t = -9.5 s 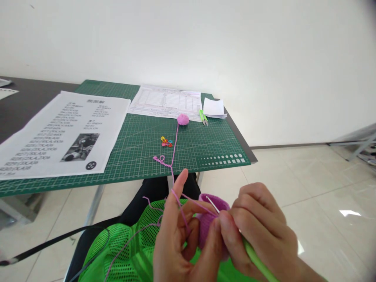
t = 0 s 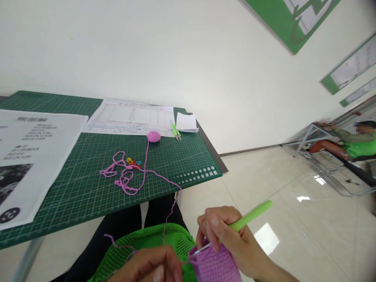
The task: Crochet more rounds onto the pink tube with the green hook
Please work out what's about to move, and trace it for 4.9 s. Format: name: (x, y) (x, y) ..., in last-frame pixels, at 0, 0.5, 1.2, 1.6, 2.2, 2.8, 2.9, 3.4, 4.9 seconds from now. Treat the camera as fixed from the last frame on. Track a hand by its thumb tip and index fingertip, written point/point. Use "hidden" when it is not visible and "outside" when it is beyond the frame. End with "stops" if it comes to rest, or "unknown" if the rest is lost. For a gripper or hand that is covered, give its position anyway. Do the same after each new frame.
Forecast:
green crochet hook: (238, 225) (234, 222) (230, 245) (219, 257) (223, 257) (225, 256) (223, 258) (229, 263) (223, 264)
pink crocheted tube: (215, 264) (209, 256) (189, 241) (190, 237) (193, 236) (192, 251) (190, 254) (192, 260) (193, 243)
right hand: (210, 218)/(216, 253) (208, 210)/(211, 243) (199, 215)/(197, 237) (204, 227)/(193, 239) (206, 232)/(194, 234) (206, 248)/(197, 241) (194, 257)/(195, 241) (205, 243)/(194, 249) (195, 253)/(200, 260)

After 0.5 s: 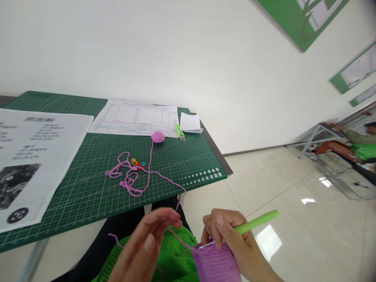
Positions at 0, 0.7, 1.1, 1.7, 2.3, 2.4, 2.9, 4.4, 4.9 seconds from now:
green crochet hook: (242, 229) (238, 253) (228, 266) (232, 266) (235, 266) (233, 269) (241, 276) (233, 274) (221, 271)
pink crocheted tube: (216, 263) (196, 247) (196, 242) (200, 242) (200, 259) (198, 263) (200, 269) (200, 250) (190, 234)
left hand: (159, 233)/(165, 213) (186, 222)/(189, 208) (204, 236)/(196, 208) (205, 231)/(194, 200) (207, 241)/(192, 205) (208, 247)/(194, 207) (204, 250)/(197, 212) (199, 247)/(195, 211) (197, 232)/(185, 205)
right hand: (215, 215)/(218, 249) (206, 220)/(203, 242) (212, 233)/(200, 246) (215, 239)/(201, 240) (215, 258)/(205, 247) (204, 267)/(202, 248) (215, 252)/(202, 258) (203, 261)/(207, 267) (208, 253)/(195, 248)

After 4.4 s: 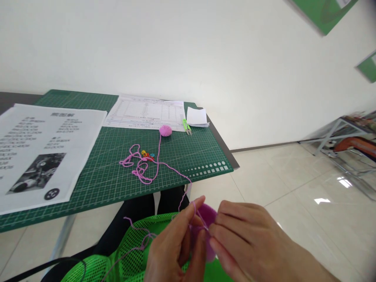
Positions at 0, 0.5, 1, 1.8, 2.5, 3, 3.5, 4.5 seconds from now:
green crochet hook: (235, 252) (224, 250) (252, 265) (247, 262) (226, 246) (243, 258) (268, 260) (245, 261)
pink crocheted tube: (205, 231) (196, 218) (207, 250) (213, 256) (197, 217) (205, 251) (210, 256) (213, 247)
left hand: (204, 229)/(200, 198) (202, 216)/(191, 192) (207, 228)/(199, 199) (219, 246)/(212, 209) (204, 219)/(186, 191) (206, 237)/(202, 201) (209, 244)/(207, 205) (220, 245)/(204, 189)
right hand: (207, 239)/(211, 246) (212, 234)/(200, 230) (228, 252)/(212, 243) (226, 245)/(217, 244) (208, 215)/(209, 236) (221, 239)/(208, 243) (242, 238)/(233, 262) (221, 259)/(209, 239)

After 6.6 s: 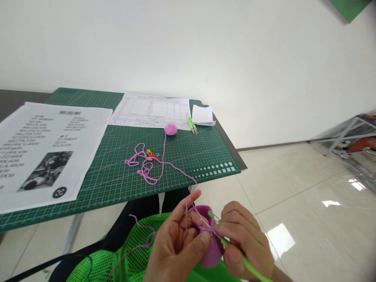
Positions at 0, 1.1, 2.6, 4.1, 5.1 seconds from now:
green crochet hook: hidden (280, 279) (276, 275) (274, 279) (303, 281)
pink crocheted tube: (208, 237) (223, 257) (222, 259) (226, 254) (227, 258)
left hand: (212, 232)/(199, 194) (224, 252)/(215, 204) (224, 259)/(216, 207) (224, 256)/(204, 190) (230, 255)/(217, 202)

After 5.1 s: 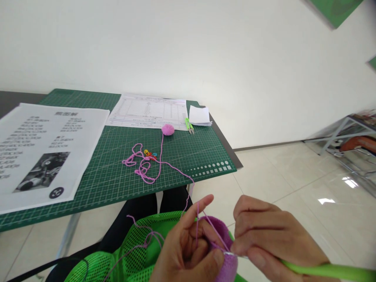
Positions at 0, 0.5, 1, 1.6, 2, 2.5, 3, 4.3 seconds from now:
green crochet hook: (288, 266) (243, 257) (258, 262) (283, 270) (264, 260) (263, 252) (250, 247) (265, 235)
pink crocheted tube: (222, 251) (200, 221) (213, 243) (219, 248) (224, 249) (218, 229) (208, 217) (210, 221)
left hand: (224, 248)/(213, 199) (211, 227)/(191, 192) (212, 233)/(199, 192) (219, 236)/(207, 194) (223, 248)/(214, 198) (223, 219)/(202, 177) (215, 215)/(197, 178) (215, 214)/(190, 172)
right hand: (247, 249)/(234, 266) (212, 226)/(216, 240) unknown

